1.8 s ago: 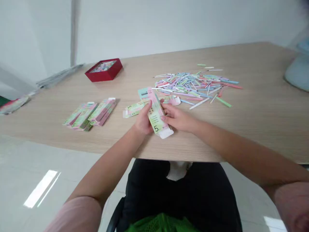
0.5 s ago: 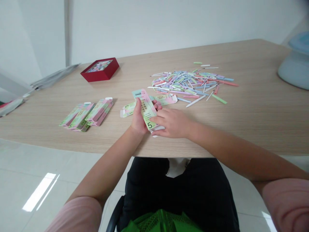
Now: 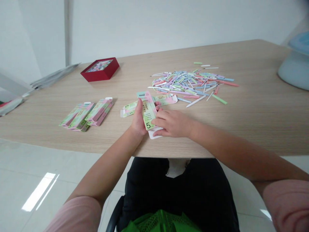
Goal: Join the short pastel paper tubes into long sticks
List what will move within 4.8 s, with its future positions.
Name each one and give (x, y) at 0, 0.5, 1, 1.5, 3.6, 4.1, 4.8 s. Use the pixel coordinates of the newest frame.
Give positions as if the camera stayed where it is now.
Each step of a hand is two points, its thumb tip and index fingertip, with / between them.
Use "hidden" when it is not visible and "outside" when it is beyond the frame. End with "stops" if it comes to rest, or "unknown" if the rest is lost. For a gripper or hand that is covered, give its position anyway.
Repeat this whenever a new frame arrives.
pink and green carton: (148, 111) (144, 110) (142, 111) (144, 111) (92, 108) (90, 109) (87, 112)
pink and green carton: (130, 109) (130, 109) (130, 109) (130, 109) (130, 109) (130, 109) (138, 104)
left hand: (139, 98)/(157, 101) (134, 98)/(153, 101) (130, 100)/(148, 100) (132, 100)/(149, 102) (100, 106)/(95, 105) (109, 107)/(103, 96) (143, 97)/(147, 99)
right hand: (154, 136)/(154, 125) (155, 129)/(152, 126) (159, 127)/(151, 127) (158, 125)/(152, 125) (164, 116)/(161, 109) (163, 116)/(159, 109) (160, 119)/(156, 106)

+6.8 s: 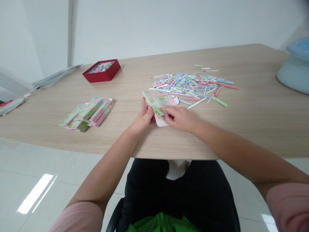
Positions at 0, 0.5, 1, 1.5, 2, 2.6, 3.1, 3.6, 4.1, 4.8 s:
pink and green carton: (154, 106) (157, 103) (155, 102) (153, 100) (152, 97) (154, 98) (155, 99) (155, 100) (153, 98) (151, 96)
left hand: (152, 106)/(152, 96) (160, 117)/(160, 103) (158, 113)/(155, 101) (158, 115)/(155, 100) (160, 116)/(157, 101) (157, 114)/(156, 101) (157, 113)/(158, 103) (157, 113)/(159, 104) (157, 113)/(159, 103) (160, 112)/(162, 104)
right hand: (166, 116)/(160, 111) (166, 116)/(161, 113) (162, 125)/(158, 114) (165, 113)/(161, 114) (164, 110)/(165, 103) (164, 114)/(160, 102) (163, 115)/(161, 103) (163, 113)/(158, 105) (164, 109)/(159, 101) (163, 110)/(167, 105)

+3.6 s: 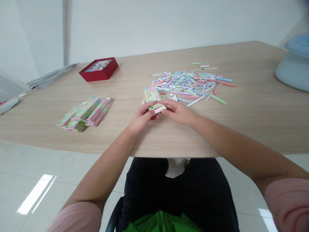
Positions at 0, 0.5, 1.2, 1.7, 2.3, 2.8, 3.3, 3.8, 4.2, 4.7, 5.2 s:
left hand: (156, 112)/(157, 102) (155, 111)/(158, 101) (159, 111)/(161, 103) (158, 111)/(160, 104) (156, 111)/(160, 103) (153, 105)/(152, 94) (160, 110)/(161, 103) (157, 113)/(161, 104) (160, 112)/(162, 105) (155, 108)/(160, 101) (153, 105)/(155, 90)
right hand: (162, 112)/(157, 104) (163, 108)/(158, 100) (161, 108)/(166, 103) (163, 109)/(167, 107) (164, 109)/(161, 106) (165, 108)/(158, 105) (165, 108)/(159, 109) (166, 111)/(158, 111) (166, 110)/(159, 111) (165, 112)/(157, 111) (164, 107)/(158, 105)

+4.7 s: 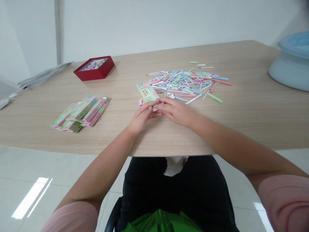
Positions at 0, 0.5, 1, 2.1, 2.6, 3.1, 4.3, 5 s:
pink and green carton: (149, 95) (151, 94) (145, 100) (148, 103) (139, 98) (137, 97) (143, 103) (144, 104)
left hand: (152, 107)/(157, 100) (149, 104)/(151, 89) (138, 91)/(157, 97) (143, 95)/(160, 101) (133, 93)/(151, 95) (135, 94)/(147, 93) (132, 95)/(152, 99) (134, 95)/(153, 100)
right hand: (162, 111)/(154, 110) (161, 106)/(155, 104) (159, 110)/(152, 110) (155, 114)/(157, 112) (156, 111)/(161, 109) (154, 108)/(158, 110) (155, 116)/(159, 113) (157, 115)/(152, 115)

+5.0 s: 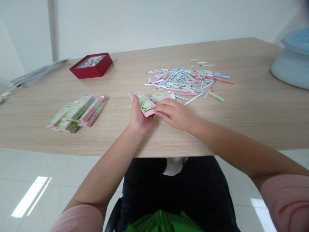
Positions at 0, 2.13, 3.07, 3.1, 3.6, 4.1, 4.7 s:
pink and green carton: (144, 103) (76, 103) stops
pink and green carton: (158, 97) (158, 97) (157, 102) (157, 103) (161, 99) (164, 102) (154, 100)
left hand: (133, 94)/(153, 98) (73, 103)/(67, 102) (156, 105)/(150, 98) (156, 106)/(150, 99) (161, 97)/(164, 100) (158, 96)/(160, 95) (140, 87)/(154, 90)
right hand: (158, 114)/(152, 114) (166, 106)/(166, 102) (167, 103)/(166, 101) (167, 103)/(166, 101) (158, 106)/(158, 102) (157, 118)/(153, 109) (151, 122)/(151, 106)

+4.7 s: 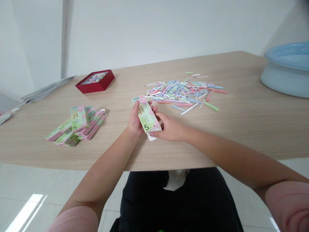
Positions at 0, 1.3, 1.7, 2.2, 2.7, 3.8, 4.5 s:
left hand: (139, 100)/(152, 103) (138, 102)/(155, 109) (132, 103)/(149, 107) (131, 104)/(146, 108) (133, 103)/(144, 108) (136, 105)/(147, 108) (142, 106)/(155, 109)
right hand: (150, 134)/(150, 117) (153, 130)/(153, 126) (156, 129)/(154, 126) (156, 126)/(148, 124) (156, 123)/(154, 123) (157, 120)/(154, 121) (151, 126)/(155, 124)

